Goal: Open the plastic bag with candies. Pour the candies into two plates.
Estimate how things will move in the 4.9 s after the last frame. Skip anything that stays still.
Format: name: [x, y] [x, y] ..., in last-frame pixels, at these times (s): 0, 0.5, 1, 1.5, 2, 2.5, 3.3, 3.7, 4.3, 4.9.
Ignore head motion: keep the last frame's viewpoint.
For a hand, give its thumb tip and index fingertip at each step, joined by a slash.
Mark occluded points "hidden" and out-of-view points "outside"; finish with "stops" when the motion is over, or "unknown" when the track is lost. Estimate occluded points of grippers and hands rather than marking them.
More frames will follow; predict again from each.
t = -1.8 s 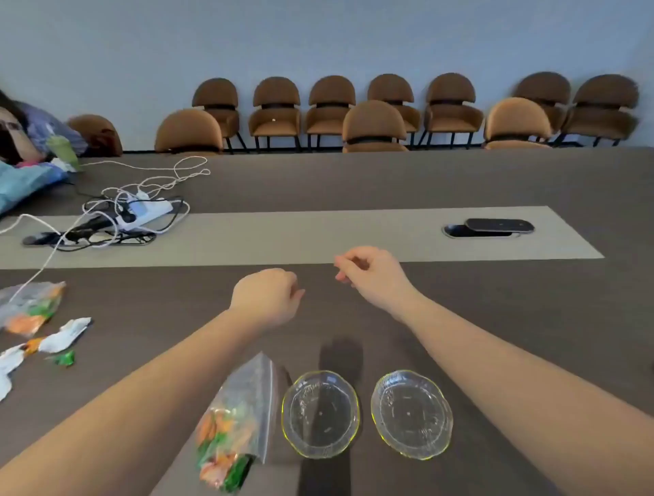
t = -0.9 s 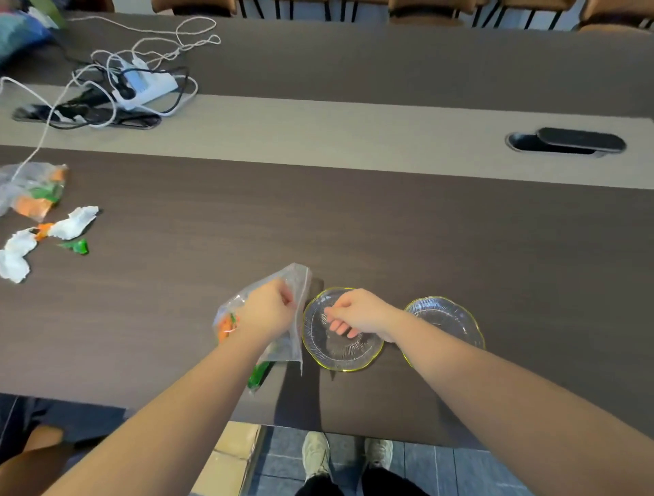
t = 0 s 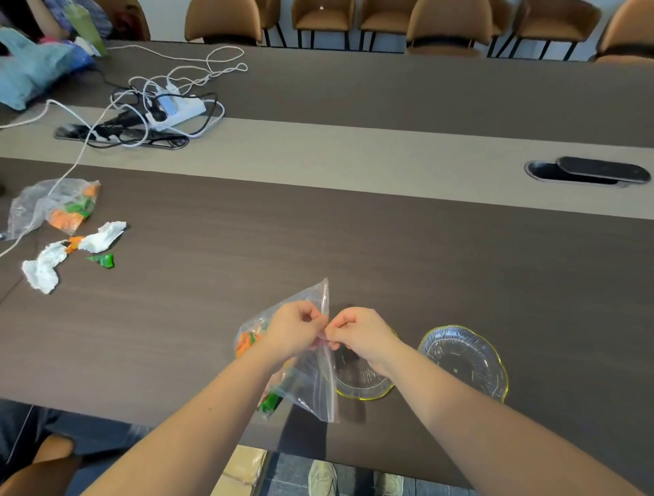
clear plastic candy bag: [291, 356] [287, 354] [280, 348] [288, 334] [309, 245] [427, 230] [460, 290] [444, 322] [435, 324] [438, 331]
left hand: [327, 314]/[324, 326] [298, 305]/[292, 317] [259, 273]/[268, 271] [245, 261]/[251, 267] [258, 217]/[269, 209] [341, 167]/[343, 163] [336, 273]/[349, 271] [347, 301]/[344, 314] [338, 313]/[342, 312] [337, 318]/[340, 316]
right hand: [323, 335]/[329, 335] [343, 305]/[354, 310] [365, 298]/[363, 302] [370, 282]/[361, 285] [356, 288]/[348, 289] [391, 272]/[362, 282] [475, 269]/[464, 273] [455, 282]/[457, 286] [425, 284]/[442, 286] [417, 288]/[423, 270]

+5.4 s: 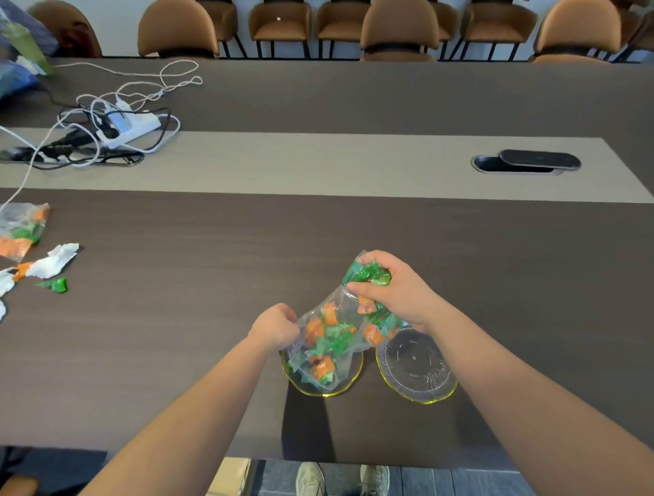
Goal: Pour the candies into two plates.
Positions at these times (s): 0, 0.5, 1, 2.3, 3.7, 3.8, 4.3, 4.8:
clear plastic candy bag: [342, 325] [343, 321] [346, 318] [486, 315] [476, 333] [476, 335] [474, 331] [467, 326]
left hand: [297, 328]/[296, 318] [317, 354]/[332, 292] [315, 331]/[318, 326] [441, 302]/[439, 297] [480, 275]/[486, 270] [477, 272]/[484, 269] [459, 268]/[463, 267] [426, 253]/[427, 254]
right hand: [348, 288]/[353, 272] [339, 283]/[345, 261] [346, 273]/[355, 252] [531, 266]/[537, 257] [474, 289]/[478, 267] [472, 292]/[473, 270] [507, 299]/[499, 295] [509, 294]/[497, 296]

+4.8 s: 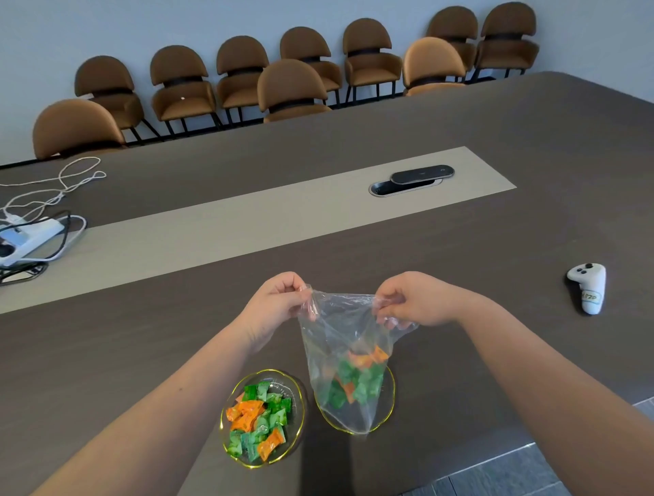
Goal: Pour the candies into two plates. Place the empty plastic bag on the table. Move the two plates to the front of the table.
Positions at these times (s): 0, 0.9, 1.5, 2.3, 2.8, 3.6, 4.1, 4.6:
clear plastic candy bag: [349, 353] [325, 333] [238, 298] [118, 371] [129, 419] [143, 402] stops
gold-rimmed clear plate: [355, 393] [355, 393] [355, 393] [355, 393] [355, 393] [355, 393] [355, 391] [346, 377]
left hand: [309, 295]/[305, 298] [275, 268]/[272, 278] [212, 270]/[223, 252] [99, 352]/[92, 361] [109, 404]/[102, 408] [199, 365]/[199, 370] [229, 383]/[241, 376] [239, 389]/[246, 393]
right hand: [387, 310]/[379, 315] [356, 283]/[349, 284] [301, 245]/[295, 248] [189, 305]/[192, 299] [192, 340]/[191, 339] [311, 329]/[307, 334] [375, 341]/[357, 349] [366, 342]/[353, 345]

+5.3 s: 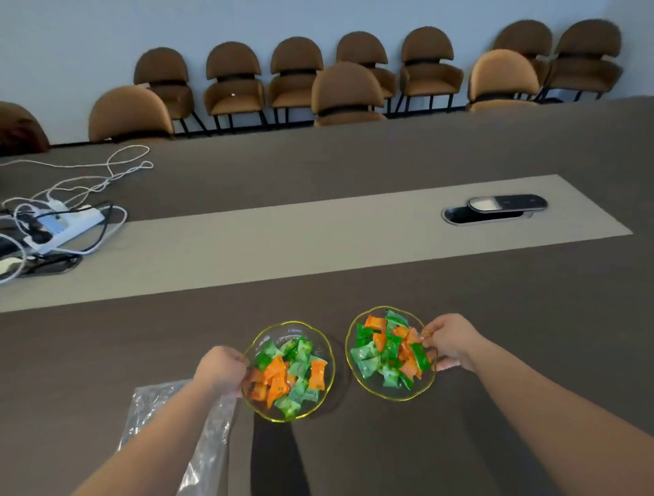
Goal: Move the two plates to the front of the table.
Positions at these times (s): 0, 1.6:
gold-rimmed clear plate: [288, 371] [274, 253]
gold-rimmed clear plate: [390, 353] [338, 244]
left hand: [240, 374]/[249, 378] [256, 277]/[257, 273]
right hand: [433, 341]/[422, 340] [366, 259]/[363, 257]

